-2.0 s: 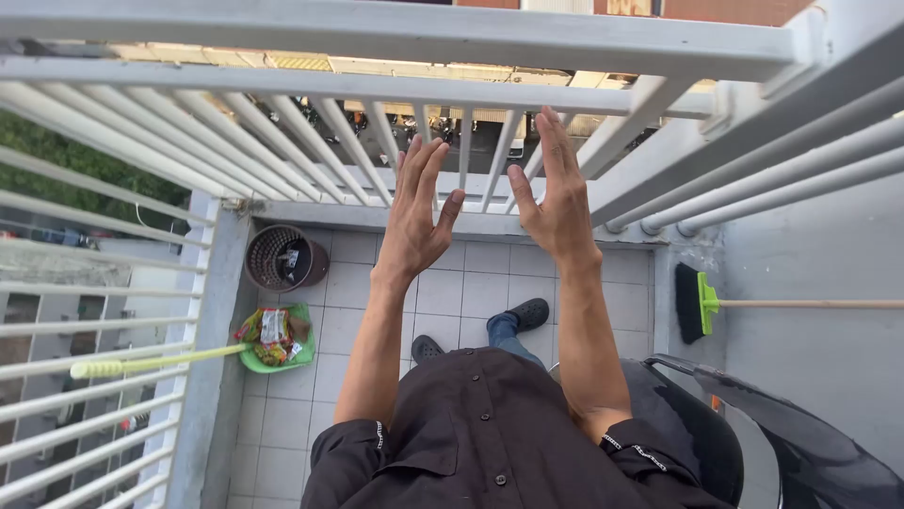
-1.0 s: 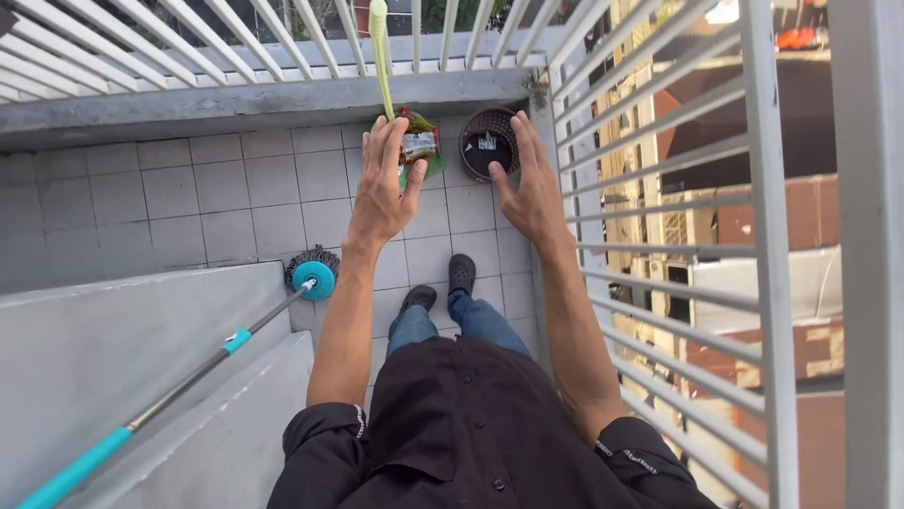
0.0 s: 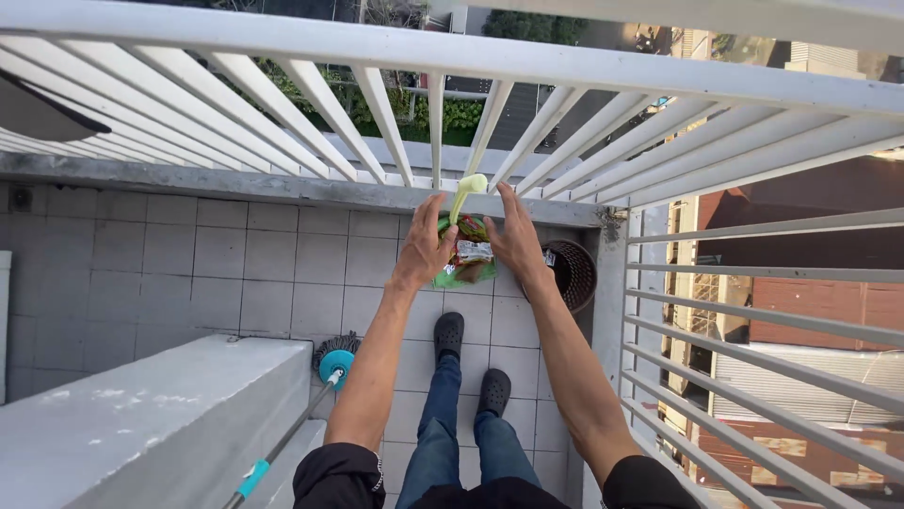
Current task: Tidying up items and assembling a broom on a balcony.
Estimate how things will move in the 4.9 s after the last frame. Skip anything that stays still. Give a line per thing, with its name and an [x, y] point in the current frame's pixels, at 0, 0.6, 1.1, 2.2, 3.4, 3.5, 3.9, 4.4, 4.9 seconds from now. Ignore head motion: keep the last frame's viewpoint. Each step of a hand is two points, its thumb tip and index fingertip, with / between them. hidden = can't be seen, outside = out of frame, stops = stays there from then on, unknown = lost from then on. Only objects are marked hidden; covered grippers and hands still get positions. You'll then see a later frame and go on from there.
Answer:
green long-handled dustpan: [463, 252] [465, 252] [468, 254] [461, 281] [547, 331] [551, 333] [544, 336] [539, 302] [539, 281]
red and white food packet: [473, 252] [473, 251] [475, 251] [478, 282] [557, 305] [560, 307] [560, 303] [540, 268] [535, 259]
bunch of colorful crumpled wrappers: [470, 232] hidden hidden [460, 275] [542, 290] [546, 290] [542, 286] [537, 282] [532, 277]
left hand: [455, 227]/[441, 193] [459, 202]/[463, 170] [464, 204]/[471, 168] [460, 236]/[459, 201] [527, 463]/[509, 449] [534, 476]/[518, 464] [519, 472]/[523, 438] [514, 413]/[528, 397] [522, 397]/[530, 379]
right hand: [486, 220]/[501, 182] [470, 192]/[480, 168] [471, 186]/[480, 169] [462, 234]/[464, 206] [511, 500]/[521, 477] outside/[530, 501] outside outside outside

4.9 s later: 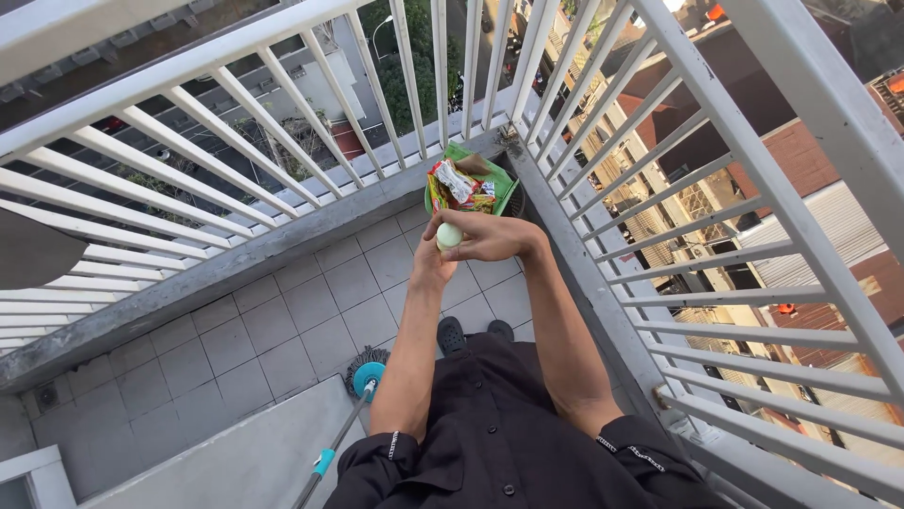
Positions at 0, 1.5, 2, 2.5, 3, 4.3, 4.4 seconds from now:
green long-handled dustpan: [463, 191] [482, 172] [487, 170] [485, 177] [481, 174] [473, 174] [473, 173]
red and white food packet: [453, 181] [471, 154] [482, 150] [490, 156] [491, 158] [474, 159] [473, 158]
bunch of colorful crumpled wrappers: [462, 197] [482, 176] [487, 173] [485, 179] stops
left hand: [447, 220]/[449, 210] [480, 224]/[488, 222] [487, 235]/[491, 236] [486, 242]/[484, 243] [487, 239]/[486, 235] [487, 230]/[486, 228] [487, 229]/[486, 227]
right hand: [443, 259]/[429, 233] [496, 223]/[489, 233] [500, 233]/[494, 240] [499, 238]/[496, 242] [499, 239]/[499, 243] [495, 220]/[494, 224] [495, 220]/[494, 224]

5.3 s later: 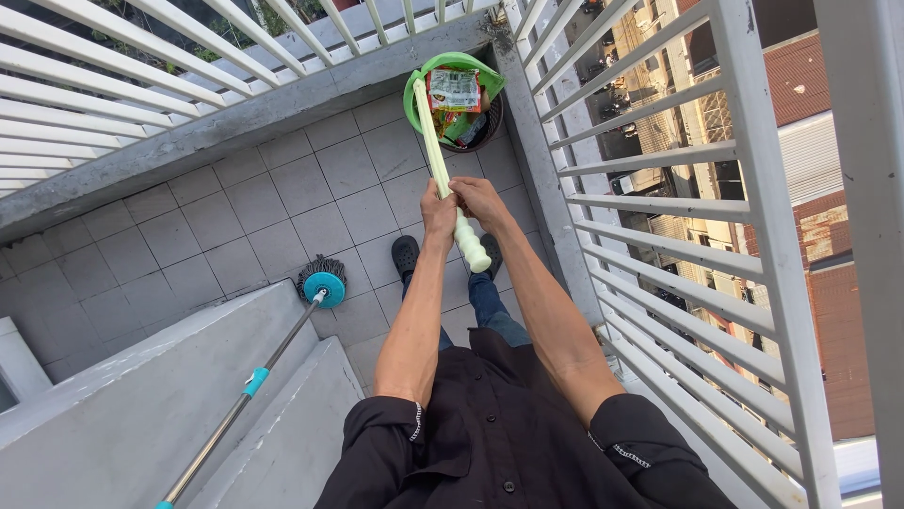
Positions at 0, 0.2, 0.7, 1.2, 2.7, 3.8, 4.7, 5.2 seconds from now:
green long-handled dustpan: [441, 105] [440, 105] [442, 103] [442, 103] [445, 88] [446, 80] [453, 94] [461, 109]
red and white food packet: [453, 91] [461, 90] [469, 91] [471, 94] [478, 107] [511, 202] stops
bunch of colorful crumpled wrappers: [449, 120] [450, 117] [447, 108] [448, 100] [460, 78] [465, 131] stops
left hand: [456, 193]/[452, 185] [458, 193]/[454, 188] [461, 196]/[455, 182] [461, 191]/[450, 170] [464, 192]/[447, 166] [466, 198]/[445, 170] [467, 202]/[448, 175] [464, 199]/[456, 175]

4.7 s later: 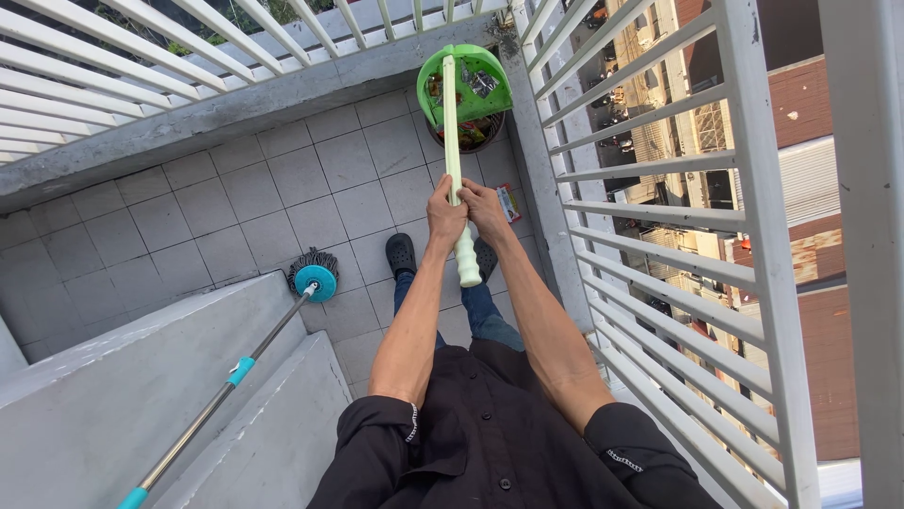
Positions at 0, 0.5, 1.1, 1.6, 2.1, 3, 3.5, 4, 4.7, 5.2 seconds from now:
green long-handled dustpan: [458, 92] [464, 97] [473, 105] [486, 135] [487, 163] [469, 203] [452, 215] [453, 208] [449, 193] [451, 193]
left hand: [466, 200]/[448, 173] [463, 196]/[456, 172] [443, 177]/[445, 169] [424, 179]/[430, 176] [428, 195]/[433, 196] [415, 225]/[425, 230] [401, 230]/[410, 230] [405, 222]/[410, 211] [417, 204]/[418, 194] [412, 201]/[405, 176]
right hand: [459, 188]/[451, 180] [461, 185]/[456, 174] [444, 172]/[433, 168] [428, 179]/[418, 184] [433, 209]/[427, 213] [400, 289]/[414, 264] [396, 254]/[408, 239] [406, 227]/[417, 213] [419, 209]/[425, 190] [414, 202]/[418, 178]

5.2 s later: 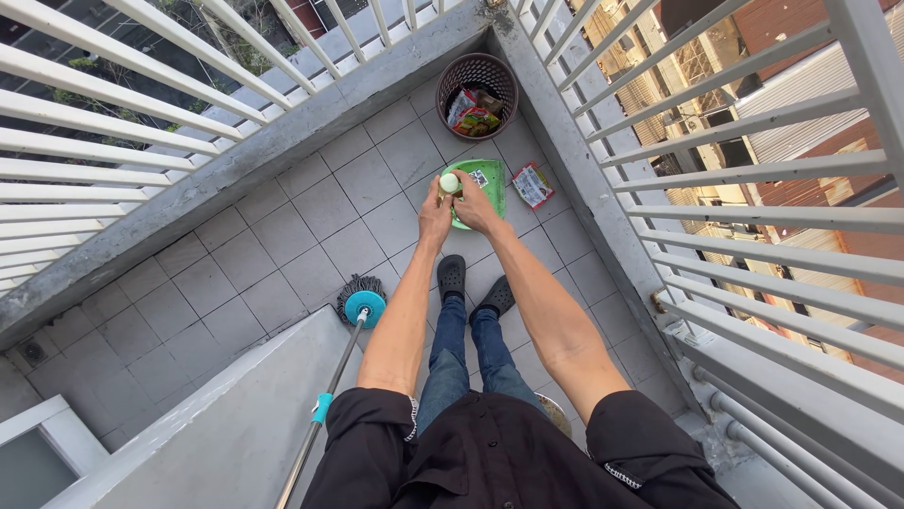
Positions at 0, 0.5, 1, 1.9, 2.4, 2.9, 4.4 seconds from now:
left hand: [449, 195]/[436, 172] [445, 195]/[426, 167] [505, 213]/[495, 186] [847, 444]/[902, 430] outside outside outside
right hand: [451, 196]/[450, 171] [455, 194]/[458, 164] [519, 203]/[534, 175] [837, 476]/outside outside outside outside

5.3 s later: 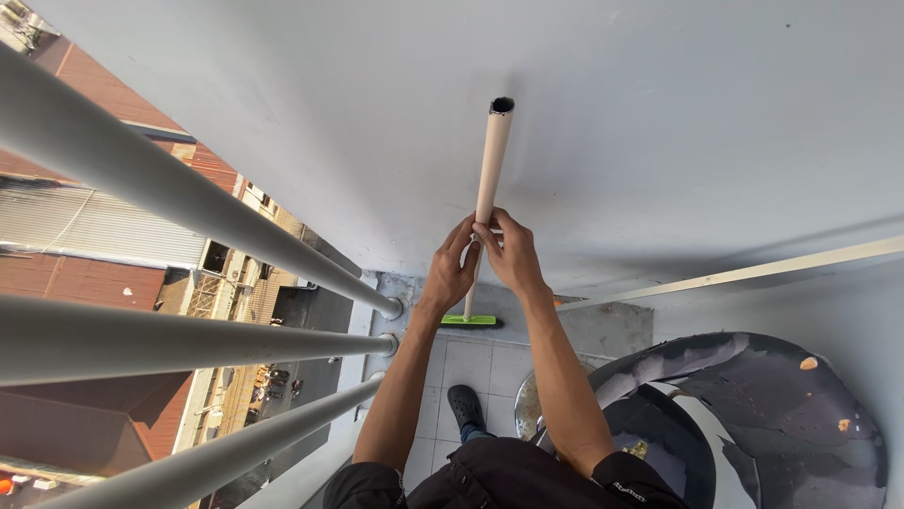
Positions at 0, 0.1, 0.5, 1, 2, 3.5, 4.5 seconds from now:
broom with green head and beige handle: [482, 226] [481, 239] [476, 318] [471, 474] outside outside outside
left hand: [478, 243]/[477, 211] [474, 255]/[474, 225] [472, 330]/[467, 298] [462, 466]/[463, 442] outside outside outside
right hand: [475, 224]/[478, 212] [475, 235]/[479, 225] [465, 321]/[471, 308] [459, 494]/[462, 479] outside outside outside

